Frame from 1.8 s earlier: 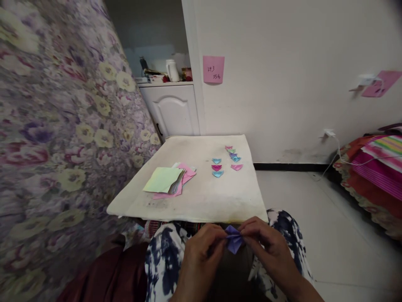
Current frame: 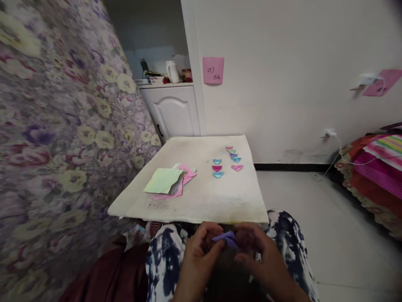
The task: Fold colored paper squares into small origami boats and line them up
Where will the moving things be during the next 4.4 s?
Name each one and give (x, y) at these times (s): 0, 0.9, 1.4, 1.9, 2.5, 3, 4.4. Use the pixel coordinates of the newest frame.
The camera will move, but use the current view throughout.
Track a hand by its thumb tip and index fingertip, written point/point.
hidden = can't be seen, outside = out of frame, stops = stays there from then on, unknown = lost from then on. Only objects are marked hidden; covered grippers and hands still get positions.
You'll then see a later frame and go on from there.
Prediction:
purple folded origami paper: (228, 239) (230, 236) (220, 213) (216, 194) stops
light green paper sheet: (163, 180) (163, 180) (163, 180) (163, 180) (163, 180) (161, 181) (216, 223)
left hand: (226, 241)/(223, 235) (230, 231)/(226, 238) (219, 205)/(217, 213) (207, 192)/(209, 193) (200, 196)/(202, 196) (168, 196)/(165, 193) (190, 250)/(187, 237)
right hand: (235, 254)/(235, 231) (232, 239)/(237, 246) (222, 211)/(228, 215) (221, 194)/(223, 199) (225, 197)/(225, 198) (225, 199)/(224, 200) (224, 222)/(223, 210)

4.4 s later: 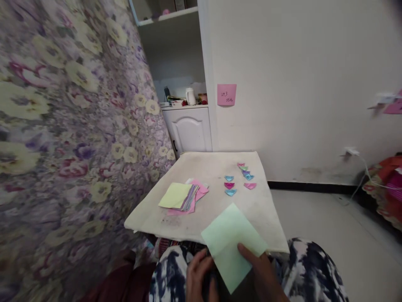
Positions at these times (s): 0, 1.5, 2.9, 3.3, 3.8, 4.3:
light green paper sheet: (233, 245) (238, 255) (241, 232) (241, 231) (242, 231) (239, 230)
left hand: (208, 272)/(204, 257) (223, 251)/(219, 235) (229, 233)/(233, 233) (227, 224)/(228, 226) (227, 229)/(228, 218) (241, 244)/(243, 237)
right hand: (243, 244)/(240, 231) (248, 245)/(248, 245) (259, 238)/(258, 242) (259, 233)/(258, 236) (259, 233)/(258, 226) (255, 229)/(253, 224)

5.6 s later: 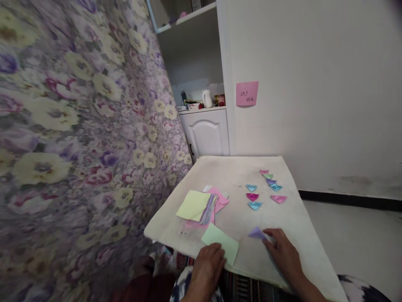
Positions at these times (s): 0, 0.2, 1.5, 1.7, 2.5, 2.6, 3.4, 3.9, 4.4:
purple folded origami paper: (257, 234) (257, 235) (257, 232) (258, 232) (259, 236) (259, 236) (261, 254) stops
light green paper sheet: (221, 242) (221, 243) (194, 208) (198, 208) stops
left hand: (220, 258)/(224, 251) (204, 240)/(202, 233) (182, 216)/(176, 214) (207, 229)/(207, 225) (251, 240)/(255, 241) (251, 241)/(255, 242) (255, 257)/(255, 254) stops
right hand: (266, 241)/(265, 233) (267, 241)/(265, 233) (266, 239)/(265, 232) (267, 238)/(264, 231) (268, 240)/(263, 230) (268, 242)/(262, 231) (267, 257)/(266, 254) (269, 264)/(265, 256) (270, 262)/(266, 256)

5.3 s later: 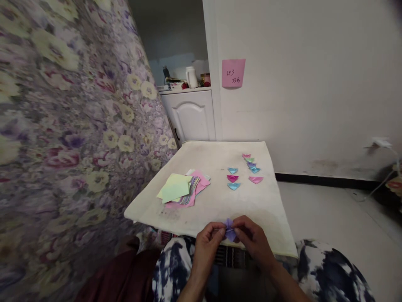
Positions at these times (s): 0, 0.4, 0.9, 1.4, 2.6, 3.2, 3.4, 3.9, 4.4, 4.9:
left hand: (225, 228)/(226, 228) (226, 228)/(224, 225) (225, 227)/(224, 222) (222, 225)/(221, 221) (225, 227)/(223, 222) (226, 229)/(225, 225) (224, 229)/(224, 225) (224, 229)/(224, 222) (226, 234)/(230, 231) (227, 232)/(231, 236)
right hand: (236, 230)/(234, 230) (235, 230)/(234, 228) (234, 229)/(234, 229) (235, 229)/(233, 230) (236, 225)/(237, 232) (236, 226)/(237, 219) (237, 221)/(236, 224) (234, 232)/(234, 233) (235, 231)/(235, 230) (233, 233)/(233, 230)

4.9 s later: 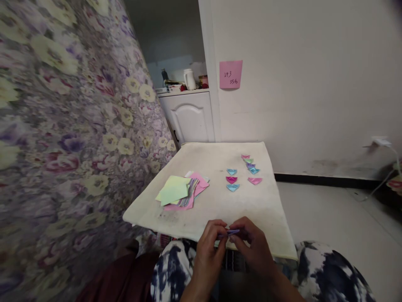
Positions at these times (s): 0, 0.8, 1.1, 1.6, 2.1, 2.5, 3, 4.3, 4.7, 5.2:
left hand: (225, 235)/(230, 239) (223, 238)/(232, 234) (224, 238)/(232, 236) (218, 244)/(231, 235) (222, 241)/(228, 245) (222, 238)/(226, 241) (227, 237)/(229, 240) (226, 236)/(225, 235) stops
right hand: (232, 236)/(231, 233) (238, 234)/(233, 240) (239, 235)/(231, 237) (234, 239)/(230, 242) (232, 241)/(231, 246) (232, 239)/(233, 240) (232, 239)/(230, 229) (231, 238)/(231, 235) stops

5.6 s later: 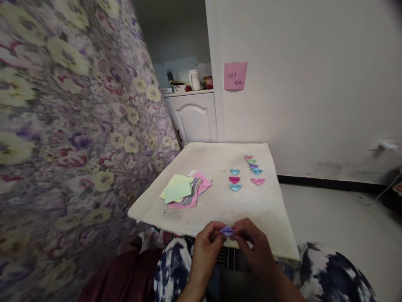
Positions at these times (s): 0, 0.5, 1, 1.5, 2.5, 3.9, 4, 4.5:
purple folded origami paper: (227, 231) (227, 232) (228, 233) (229, 234) (227, 235) (228, 234) (227, 233) (233, 242)
left hand: (227, 234)/(226, 229) (225, 234)/(227, 230) (229, 236)/(229, 235) (233, 237)/(232, 238) (228, 238)/(228, 238) (230, 238)/(230, 241) (229, 237)/(229, 241) (234, 243)/(233, 248)
right hand: (236, 235)/(234, 238) (237, 235)/(234, 239) (235, 237)/(235, 236) (234, 238)/(234, 236) (237, 241)/(228, 243) (233, 240)/(227, 229) (233, 238)/(227, 227) (234, 236)/(235, 235)

